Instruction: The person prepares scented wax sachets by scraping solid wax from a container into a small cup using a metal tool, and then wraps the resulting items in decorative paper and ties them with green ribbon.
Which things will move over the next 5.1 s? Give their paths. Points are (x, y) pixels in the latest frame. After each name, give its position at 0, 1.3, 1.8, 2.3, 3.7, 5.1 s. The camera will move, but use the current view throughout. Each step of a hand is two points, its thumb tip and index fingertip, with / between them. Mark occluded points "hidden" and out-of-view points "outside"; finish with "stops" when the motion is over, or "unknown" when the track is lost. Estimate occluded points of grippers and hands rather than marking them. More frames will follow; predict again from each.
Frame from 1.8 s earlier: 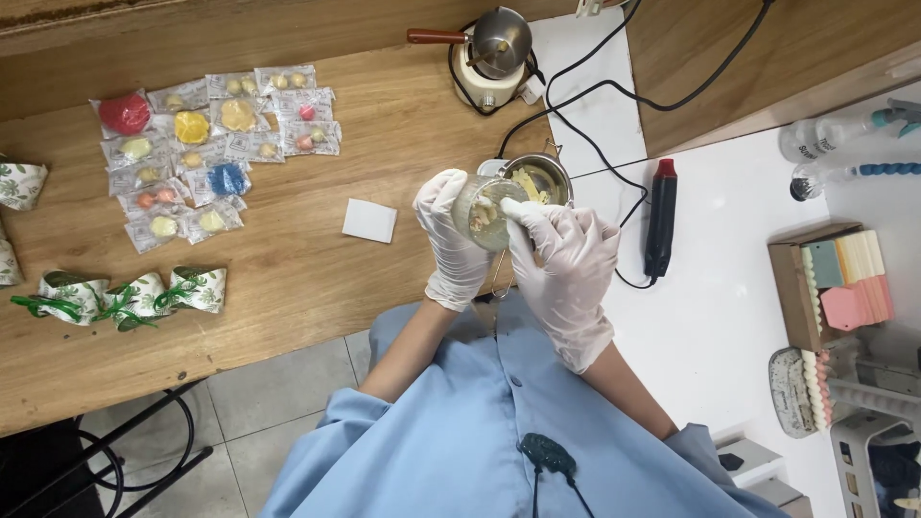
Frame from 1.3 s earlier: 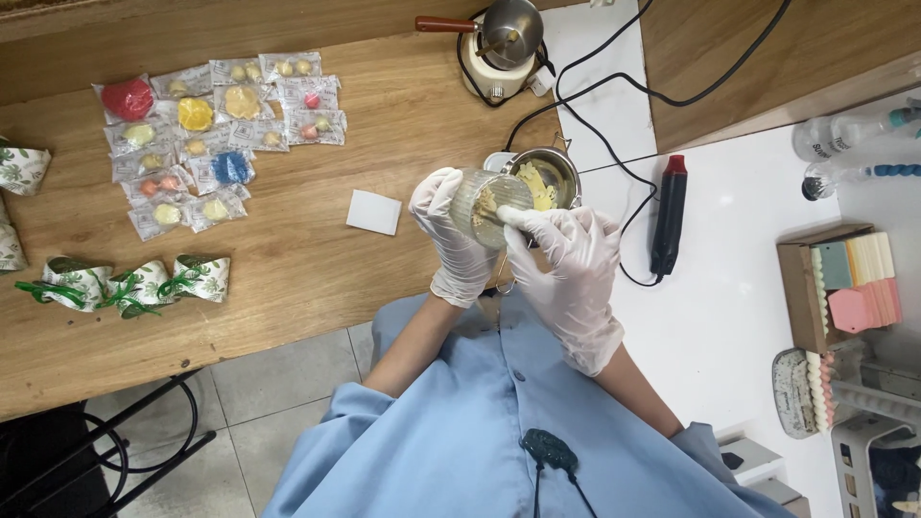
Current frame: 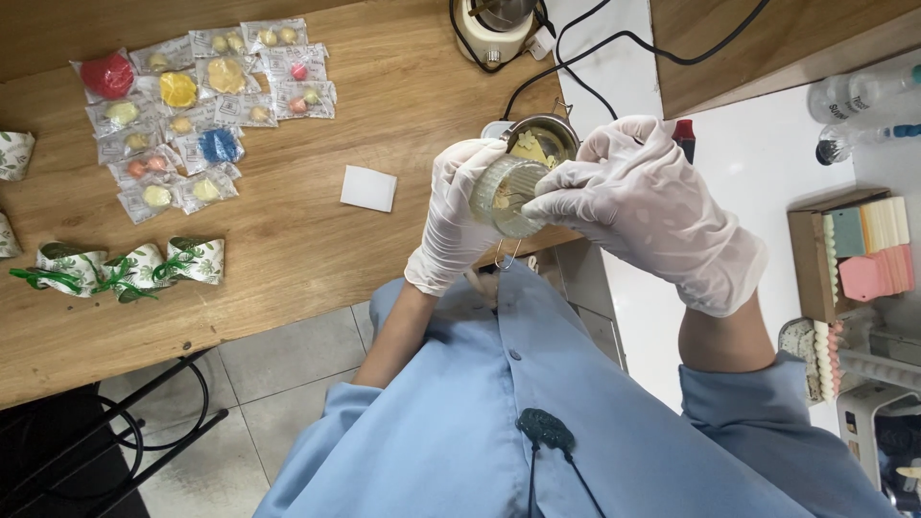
ribbed glass cup of wax scraps: (511, 196) (509, 196) (510, 195) (511, 194) (476, 175) (490, 196)
metal tweezers: (538, 210) (531, 199) (528, 199) (527, 198) (598, 160) (518, 206)
left hand: (538, 209)/(501, 147) (537, 212)/(502, 142) (536, 210)/(500, 142) (537, 207)/(501, 140) (494, 193)/(458, 133) (507, 212)/(478, 154)
right hand: (564, 225)/(535, 210) (541, 212)/(534, 182) (532, 202)/(528, 183) (529, 200)/(526, 180) (610, 153)/(625, 150) (515, 212)/(514, 195)

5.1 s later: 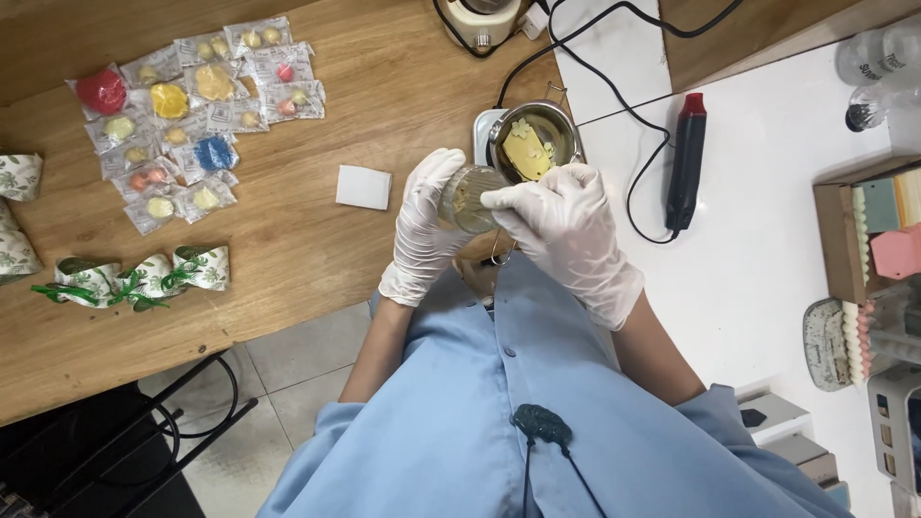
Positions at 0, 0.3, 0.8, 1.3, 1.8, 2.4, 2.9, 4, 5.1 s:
ribbed glass cup of wax scraps: (472, 199) (469, 198) (474, 200) (473, 202) (473, 203) (455, 197) (458, 196) (449, 203) (458, 204)
metal tweezers: (497, 210) (489, 203) (489, 199) (488, 199) (490, 199) (594, 132) (579, 153) (458, 212) (473, 207)
left hand: (492, 213)/(456, 158) (492, 216)/(454, 160) (494, 217)/(459, 162) (491, 215)/(460, 162) (493, 218)/(460, 164) (473, 212)/(438, 161) (475, 213)/(440, 160) (485, 213)/(427, 166) (491, 214)/(432, 169)
right hand: (494, 215)/(492, 199) (487, 203)/(485, 191) (487, 197)/(487, 189) (483, 197)/(488, 189) (488, 198)/(487, 189) (608, 127)/(612, 114) (580, 159)/(577, 154) (469, 222)/(459, 200) (478, 212)/(473, 201)

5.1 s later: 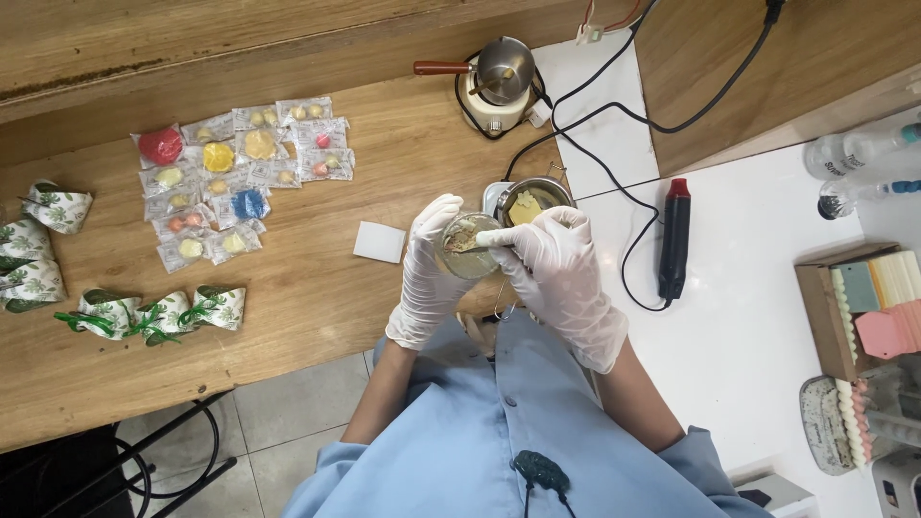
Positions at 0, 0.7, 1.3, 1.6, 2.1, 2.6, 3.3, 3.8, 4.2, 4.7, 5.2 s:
metal tweezers: (484, 245) (585, 199) (593, 210) (592, 196) (508, 241) (500, 249) (489, 245) (466, 237) stops
left hand: (497, 257)/(449, 212) (477, 249)/(438, 205) (486, 255)/(450, 209) (482, 259)/(449, 209) (492, 251)/(448, 211) (496, 251)/(445, 214) (496, 254)/(436, 211) (495, 247)/(436, 204) stops
right hand: (488, 249)/(484, 239) (599, 194)/(597, 188) (594, 216)/(586, 204) (605, 202)/(603, 190) (522, 244)/(523, 225) (487, 251)/(486, 237) (483, 247)/(483, 234) (460, 239)/(459, 219) (458, 238)/(454, 222) stops

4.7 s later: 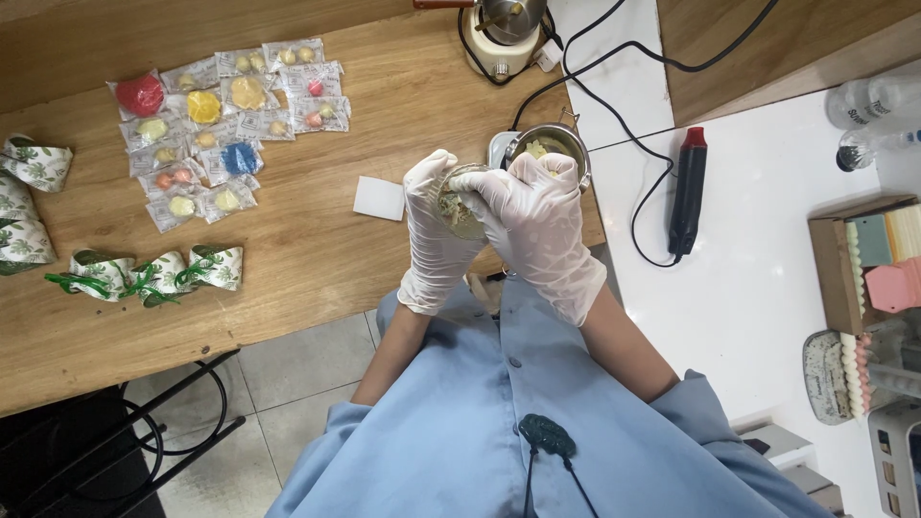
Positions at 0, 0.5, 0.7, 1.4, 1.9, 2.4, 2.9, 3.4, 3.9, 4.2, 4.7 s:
ribbed glass cup of wax scraps: (465, 201) (464, 201) (464, 201) (456, 198) (465, 204) (470, 204) (455, 197) (480, 214) stops
metal tweezers: (468, 194) (466, 191) (465, 191) (482, 191) (467, 195) (478, 191) (591, 165) (496, 213) (487, 207) stops
left hand: (503, 207)/(439, 161) (501, 206)/(437, 161) (500, 208)/(437, 160) (493, 206)/(425, 159) (507, 216)/(445, 164) (507, 213)/(447, 163) (488, 207)/(426, 158) (514, 221)/(453, 174) (515, 221)/(462, 172) stops
right hand: (462, 195)/(458, 182) (460, 191)/(458, 179) (461, 191)/(458, 181) (481, 198)/(484, 183) (465, 193)/(464, 181) (477, 193)/(476, 181) (614, 166)/(624, 168) (485, 216)/(485, 199) (487, 208)/(487, 194) stops

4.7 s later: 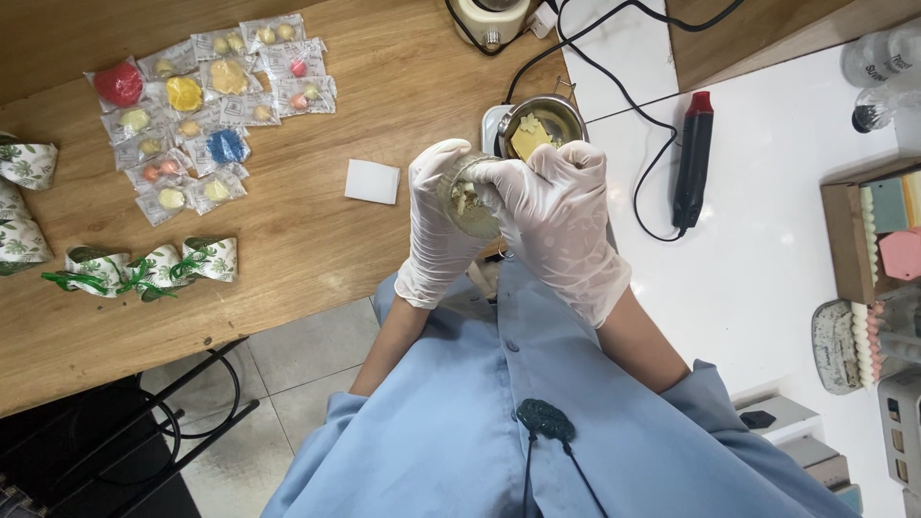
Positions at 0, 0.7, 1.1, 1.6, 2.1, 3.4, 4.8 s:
ribbed glass cup of wax scraps: (473, 194) (479, 190) (462, 184) (480, 199) (517, 207) (535, 215) (541, 218)
metal tweezers: (478, 184) (524, 170) (609, 132) (537, 192) (556, 188) (537, 207) (544, 210)
left hand: (507, 203)/(452, 154) (510, 199)/(451, 147) (491, 193)/(436, 144) (511, 207)/(463, 160) (547, 211)/(490, 170) (565, 213)/(513, 178) (570, 213)/(517, 181)
right hand: (477, 182)/(478, 171) (532, 171)/(541, 154) (636, 116)/(641, 114) (564, 187)/(574, 153) (581, 190)/(574, 183) (533, 211)/(534, 199) (547, 209)/(547, 199)

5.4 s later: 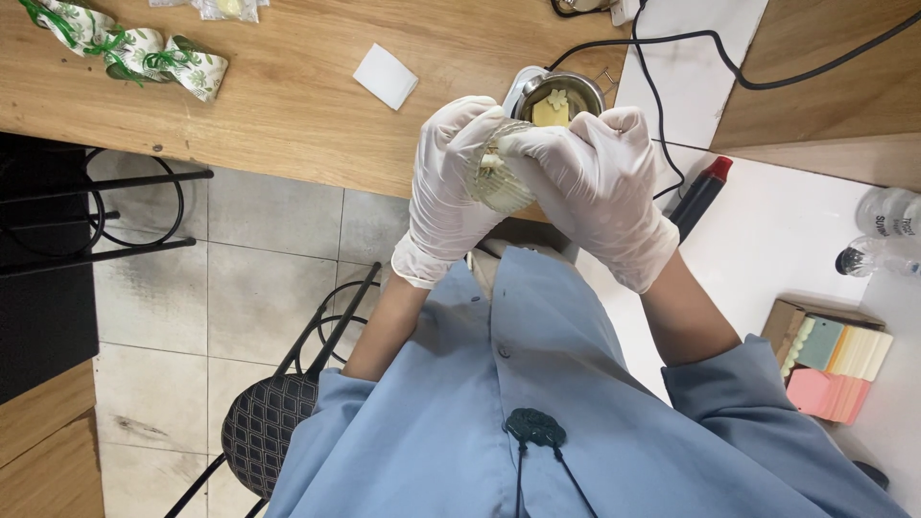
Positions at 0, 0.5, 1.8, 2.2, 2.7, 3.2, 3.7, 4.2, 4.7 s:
ribbed glass cup of wax scraps: (505, 167) (507, 165) (463, 168) (486, 197) (464, 189) (479, 197) (478, 189) (478, 183) (482, 182)
metal tweezers: (509, 157) (524, 158) (625, 106) (648, 104) (661, 155) (530, 208) (521, 197) (500, 179) (493, 171)
left hand: (536, 175)/(496, 110) (534, 174)/(496, 114) (493, 184)/(445, 125) (531, 214)/(465, 149) (508, 207)/(442, 143) (528, 214)/(455, 145) (528, 207)/(461, 132) (525, 201)/(462, 128) (526, 197)/(471, 130)
right hand: (511, 154)/(515, 145) (522, 151)/(528, 148) (622, 115)/(633, 99) (674, 108)/(693, 85) (675, 168)/(710, 144) (533, 217)/(545, 202) (503, 198)/(515, 171) (498, 186)/(495, 161) (482, 180)/(485, 156)

